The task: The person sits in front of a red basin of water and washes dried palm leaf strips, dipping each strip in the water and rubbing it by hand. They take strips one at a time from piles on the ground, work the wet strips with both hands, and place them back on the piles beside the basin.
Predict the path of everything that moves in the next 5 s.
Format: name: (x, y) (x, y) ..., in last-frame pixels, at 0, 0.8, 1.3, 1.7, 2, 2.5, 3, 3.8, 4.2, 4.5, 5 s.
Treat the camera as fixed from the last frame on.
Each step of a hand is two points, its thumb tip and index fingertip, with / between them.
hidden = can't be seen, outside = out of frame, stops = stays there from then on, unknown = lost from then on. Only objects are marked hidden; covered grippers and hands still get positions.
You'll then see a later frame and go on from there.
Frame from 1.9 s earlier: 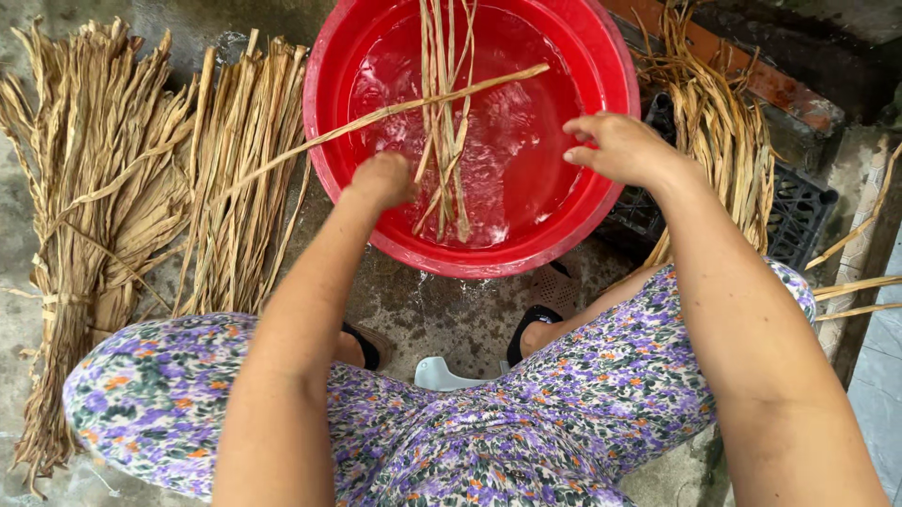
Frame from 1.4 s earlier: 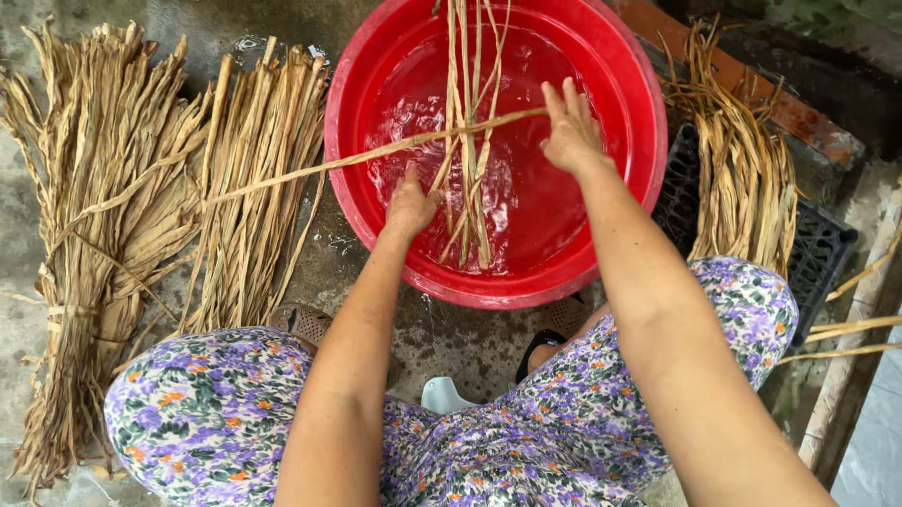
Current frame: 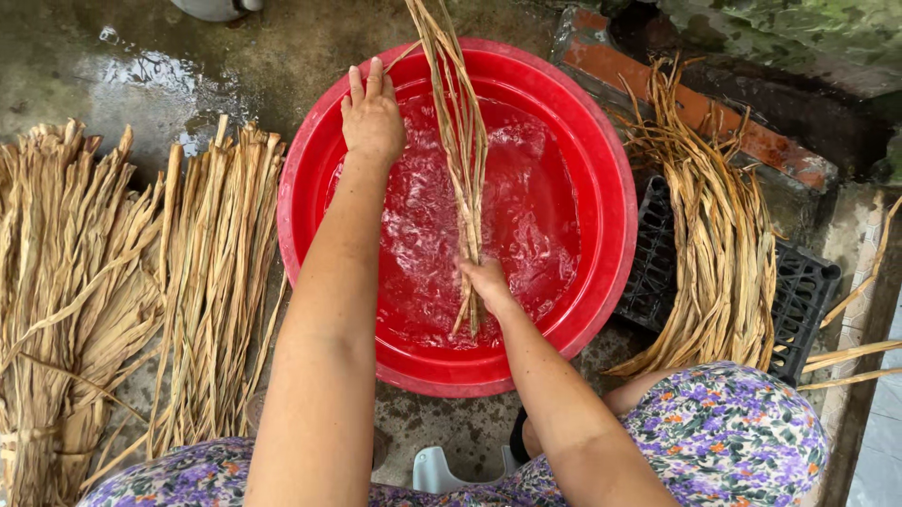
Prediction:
small bunch of dried palm leaf strips: (462, 155) (465, 176) (522, 165) (473, 181) (467, 180) (503, 233) (426, 210) (387, 240) (423, 221) (400, 181) (246, 164)
left hand: (386, 111)/(388, 60) (454, 289)/(454, 291) (365, 218)/(356, 195) (413, 204)/(434, 229) (455, 219)/(448, 208) (477, 246)/(462, 250) (430, 198)/(431, 191) (414, 206)/(406, 194) (450, 215)/(440, 201) (404, 211)/(397, 203) (221, 208)/(235, 218)
right hand: (458, 252)/(458, 257) (430, 243)/(427, 233) (493, 219)/(512, 213) (426, 221)/(421, 240) (442, 210)/(440, 222) (519, 138)/(510, 137) (488, 113)/(460, 137) (524, 137)/(503, 157) (459, 161)/(449, 183) (526, 139)/(514, 154) (577, 172)/(569, 177)

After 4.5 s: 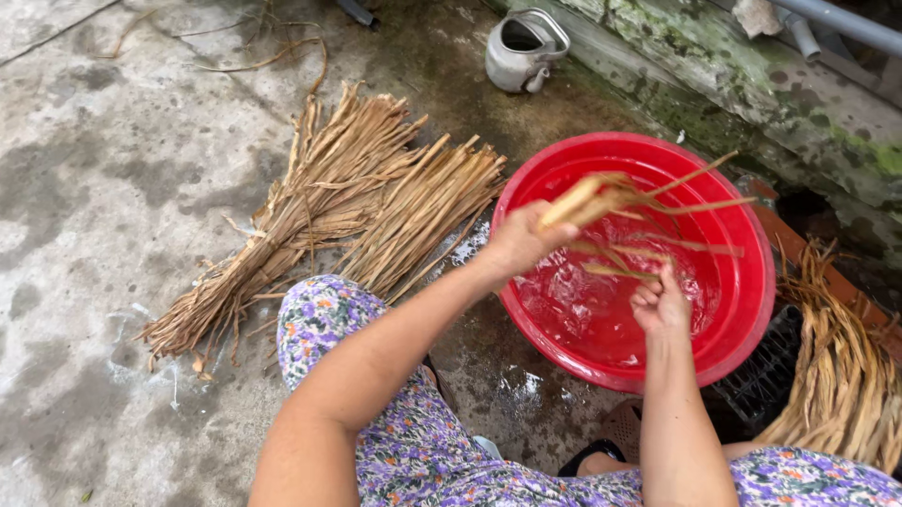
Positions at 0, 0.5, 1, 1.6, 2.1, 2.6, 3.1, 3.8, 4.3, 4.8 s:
small bunch of dried palm leaf strips: (609, 194) (518, 138) (580, 207) (517, 202) (558, 239) (551, 294) (532, 243) (515, 281) (535, 240) (545, 248)
left hand: (575, 235)/(567, 232) (482, 164)/(479, 177) (542, 267)/(542, 263) (466, 245)/(475, 243) (502, 289)/(512, 277) (502, 314)/(508, 305) (481, 271)/(490, 261) (457, 278)/(467, 272) (476, 267)/(478, 265) (484, 291)/(493, 276)
right hand: (671, 255)/(656, 262) (701, 311)/(692, 310) (586, 261)/(580, 260) (686, 323)/(671, 316) (538, 260)/(525, 268) (621, 308)/(606, 307) (603, 271)/(586, 272) (676, 318)/(667, 314) (545, 266)/(529, 267) (542, 268)/(529, 278)

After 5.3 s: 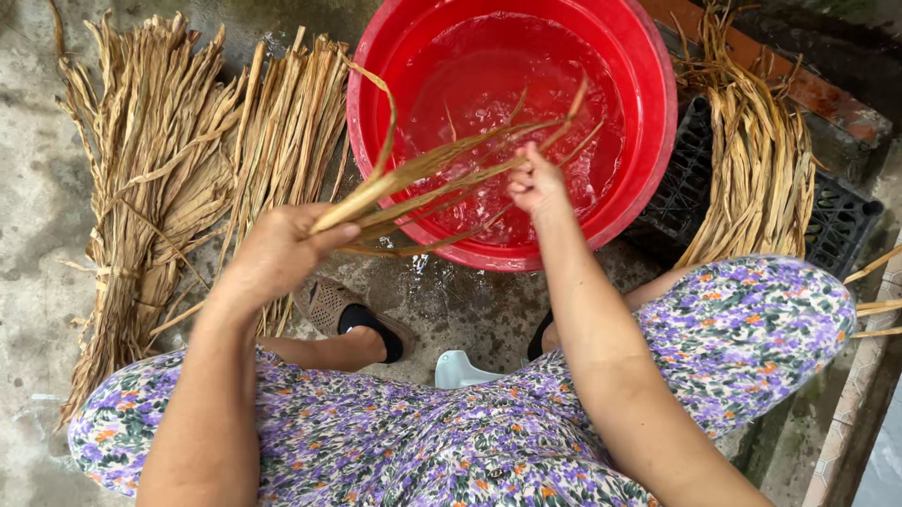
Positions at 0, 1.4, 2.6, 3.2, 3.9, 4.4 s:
small bunch of dried palm leaf strips: (430, 172) (437, 222) (371, 161) (410, 148) (402, 149) (473, 201)
left hand: (349, 236)/(352, 227) (362, 251)/(366, 234) (304, 212)/(294, 206) (328, 136)/(285, 80) (414, 147)/(423, 147) (469, 212)/(467, 227)
right hand: (537, 137)/(520, 147) (556, 142)/(547, 142) (554, 112)/(603, 99) (430, 176)/(422, 168) (433, 200)/(426, 181) (460, 141)/(448, 140)

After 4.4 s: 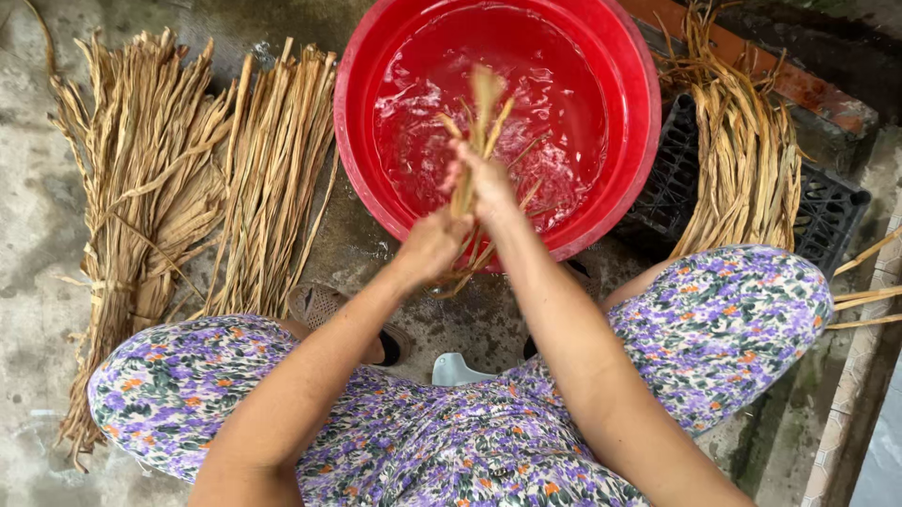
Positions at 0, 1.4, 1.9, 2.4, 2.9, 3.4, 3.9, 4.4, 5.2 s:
small bunch of dried palm leaf strips: (465, 204) (454, 229) (435, 210) (421, 207) (422, 200) (456, 217) (460, 218) (450, 234) (430, 243)
left hand: (462, 215)/(460, 229) (456, 228)/(453, 246) (445, 225)/(453, 227) (438, 223)/(443, 222) (427, 216)/(434, 214) (454, 227)/(449, 237) (463, 227)/(468, 203) (445, 192)/(461, 180) (425, 173)/(429, 170)
right hand: (450, 145)/(438, 144) (439, 162)/(439, 160) (481, 121)/(450, 118) (529, 112)/(488, 112) (480, 126)/(472, 127) (461, 131)/(452, 131) (516, 94)/(491, 97) (476, 114)/(460, 110) (438, 150)/(430, 143)

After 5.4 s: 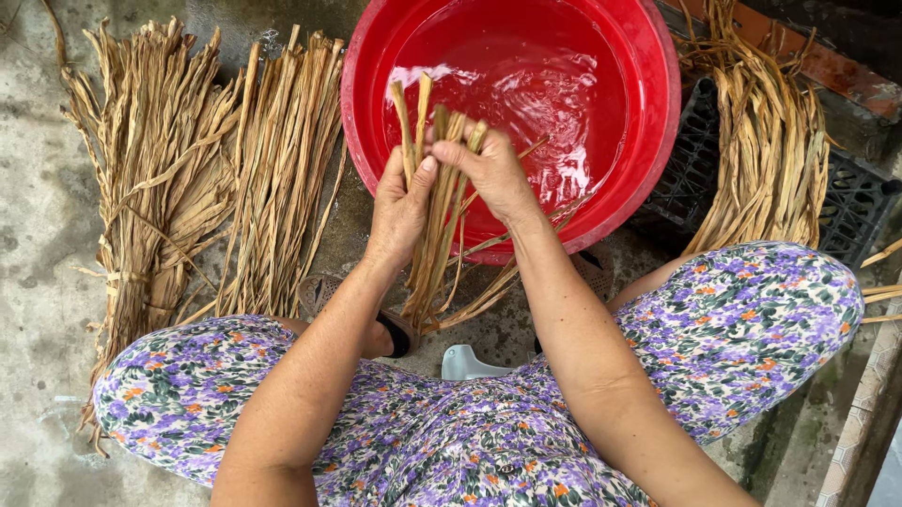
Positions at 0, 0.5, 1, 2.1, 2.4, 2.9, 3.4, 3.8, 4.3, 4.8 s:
small bunch of dried palm leaf strips: (434, 232) (435, 220) (426, 221) (431, 201) (437, 204) (432, 203) (439, 211) (421, 202) (417, 202) (468, 207)
left hand: (432, 160)/(439, 147) (450, 183)/(458, 205) (448, 183)/(456, 191) (453, 202)/(461, 216) (450, 210)/(455, 223) (447, 207)/(444, 190) (452, 224)/(454, 205) (437, 207)/(439, 208) (433, 204)/(437, 209) (475, 218)/(469, 242)
right hand: (441, 143)/(434, 140) (431, 145)/(447, 115) (444, 142)/(421, 144) (439, 143)/(430, 133) (529, 92)/(500, 92) (483, 129)/(488, 96) (550, 85)/(552, 83) (524, 103)/(528, 87) (590, 77)/(570, 65) (496, 112)/(466, 114)

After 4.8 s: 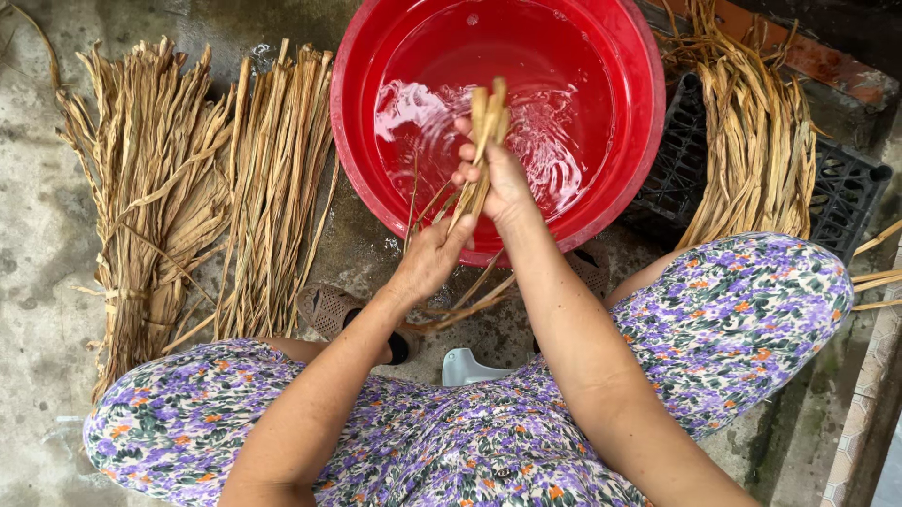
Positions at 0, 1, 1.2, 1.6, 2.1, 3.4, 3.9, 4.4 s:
small bunch of dried palm leaf strips: (462, 211) (503, 85) (502, 86) (518, 113) (476, 104) (492, 126) (437, 131) (463, 137)
left hand: (469, 222)/(465, 246) (469, 201)/(461, 172) (460, 207)/(452, 195) (454, 161)/(474, 209) (450, 145)/(464, 145) (431, 217)/(440, 209) (342, 200)/(350, 216) (360, 186)/(382, 200)
right hand: (485, 116)/(456, 119) (489, 149)/(484, 148) (494, 187)/(505, 158) (454, 186)/(456, 185) (489, 158)/(473, 137) (464, 129)/(461, 123) (589, 72)/(537, 92) (591, 83)/(566, 84)

